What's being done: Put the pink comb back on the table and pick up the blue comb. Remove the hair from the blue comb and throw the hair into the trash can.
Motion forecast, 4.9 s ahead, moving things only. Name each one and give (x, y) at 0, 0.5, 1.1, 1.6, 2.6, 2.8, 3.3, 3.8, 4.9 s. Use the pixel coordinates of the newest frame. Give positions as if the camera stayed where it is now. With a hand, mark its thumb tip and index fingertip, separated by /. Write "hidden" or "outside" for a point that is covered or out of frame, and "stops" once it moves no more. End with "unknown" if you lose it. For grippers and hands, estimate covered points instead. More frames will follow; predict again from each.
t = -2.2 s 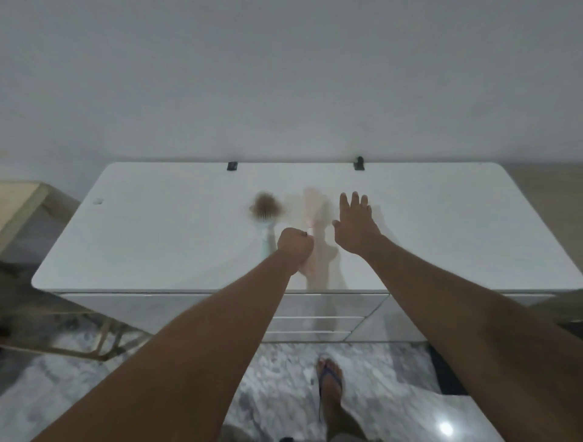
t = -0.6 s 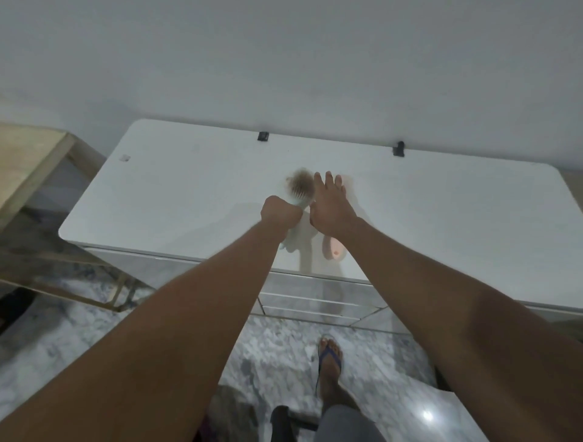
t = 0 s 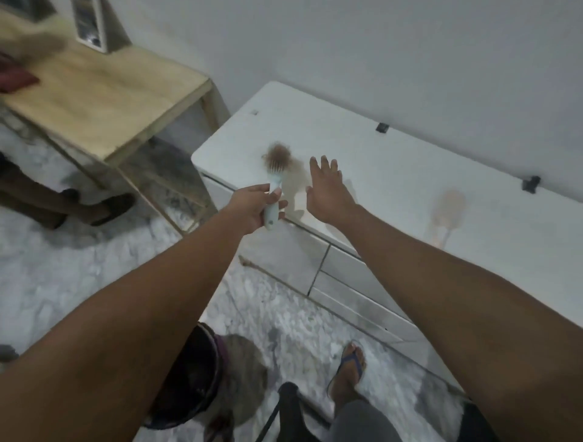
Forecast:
light blue comb: (275, 185) (120, 317) (156, 398) (163, 397) (158, 405) (157, 402) (148, 408) (153, 398) (147, 400)
clump of brown hair: (278, 158) (111, 288) (145, 380) (155, 372) (152, 381) (149, 383) (135, 396) (144, 379) (134, 384)
left hand: (282, 194)/(274, 190) (131, 317)/(131, 314) (164, 396)/(163, 393) (172, 399)/(167, 393) (162, 410)/(164, 402) (163, 406)/(163, 400) (154, 408)/(160, 401) (157, 402)/(155, 396) (151, 402)/(151, 396)
right hand: (313, 189)/(316, 159) (144, 296)/(131, 267) (164, 379)/(150, 361) (166, 373)/(154, 364) (181, 372)/(177, 361) (167, 377)/(157, 356) (183, 348)/(188, 350) (161, 382)/(156, 355) (186, 371)/(184, 347)

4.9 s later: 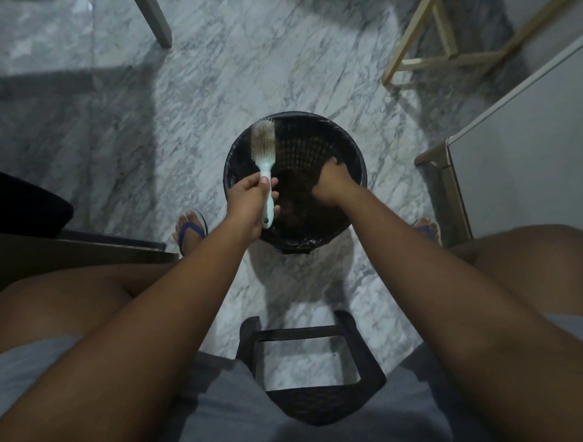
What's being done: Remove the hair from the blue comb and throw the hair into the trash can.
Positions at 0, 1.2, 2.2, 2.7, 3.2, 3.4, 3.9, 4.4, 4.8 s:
light blue comb: (265, 171) (267, 175) (271, 186) (280, 178) (268, 183) (264, 179) (283, 177) (270, 166) (273, 171)
clump of brown hair: (263, 141) (264, 145) (309, 126) (311, 133) (313, 140) hidden hidden hidden hidden
left hand: (264, 180)/(266, 174) (266, 182)/(268, 178) (269, 197)/(284, 194) (275, 192)/(283, 182) (264, 197)/(275, 190) (262, 193)/(275, 186) (276, 191)/(286, 183) (266, 181)/(275, 174) (268, 185)/(277, 178)
right hand: (314, 192)/(329, 167) (326, 185)/(330, 182) (324, 102)/(322, 107) (276, 149)/(296, 119) (328, 123)/(328, 130) (322, 178)/(322, 182) (306, 146)/(306, 122) (312, 202)/(315, 185) (315, 178)/(314, 168)

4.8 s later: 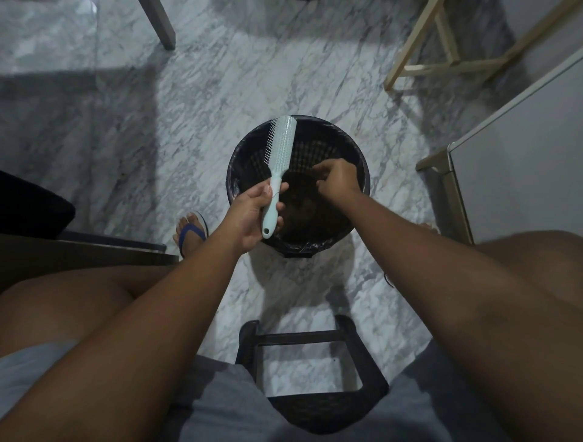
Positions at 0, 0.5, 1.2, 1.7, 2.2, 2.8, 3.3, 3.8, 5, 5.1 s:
light blue comb: (277, 175) (287, 181) (290, 178) (275, 173) (289, 185) (283, 185) (278, 189) (293, 183) (292, 184) (289, 186)
left hand: (271, 189)/(281, 182) (284, 194)/(290, 185) (284, 193)/(295, 183) (271, 186)/(280, 180) (281, 200)/(289, 190) (280, 198)/(286, 190) (275, 200)/(284, 193) (289, 196)/(295, 187) (287, 200)/(294, 190) (285, 200)/(293, 190)
right hand: (319, 182)/(317, 172) (273, 162)/(296, 120) (338, 109)/(331, 105) (313, 197)/(320, 194) (301, 139)/(306, 131) (302, 146)/(310, 144) (311, 121)/(305, 124) (291, 144)/(302, 150) (304, 121)/(308, 130) (313, 118)/(312, 131)

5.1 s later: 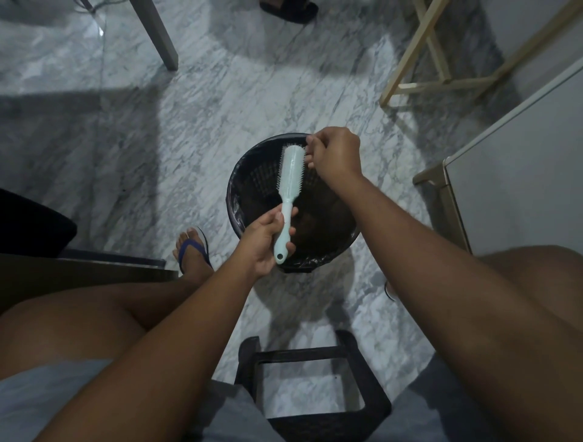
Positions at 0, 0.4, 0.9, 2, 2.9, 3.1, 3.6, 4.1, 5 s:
right hand: (311, 137)/(310, 149) (298, 151)/(308, 141) (324, 120)/(319, 157) (322, 153)/(313, 150) (314, 159)/(311, 157) (294, 153)/(299, 153) (292, 180)/(302, 172) (292, 180)/(298, 171) (289, 186)/(301, 149)

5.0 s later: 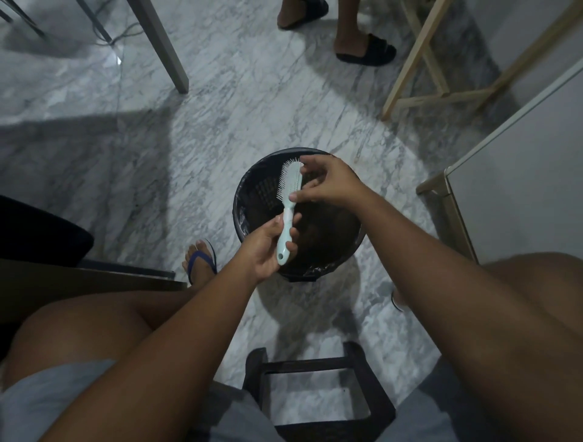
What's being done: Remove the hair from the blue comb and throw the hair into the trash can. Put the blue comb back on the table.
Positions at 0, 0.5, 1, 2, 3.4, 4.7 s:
light blue comb: (290, 210) (292, 212) (292, 211) (294, 222) hidden hidden
left hand: (286, 220)/(296, 212) (288, 225)/(300, 218) (284, 224)/(296, 217) (293, 230)/(300, 229) unknown
right hand: (291, 197)/(302, 163) (324, 154)/(322, 152) (339, 148)/(333, 154) (315, 225)/(319, 195) unknown

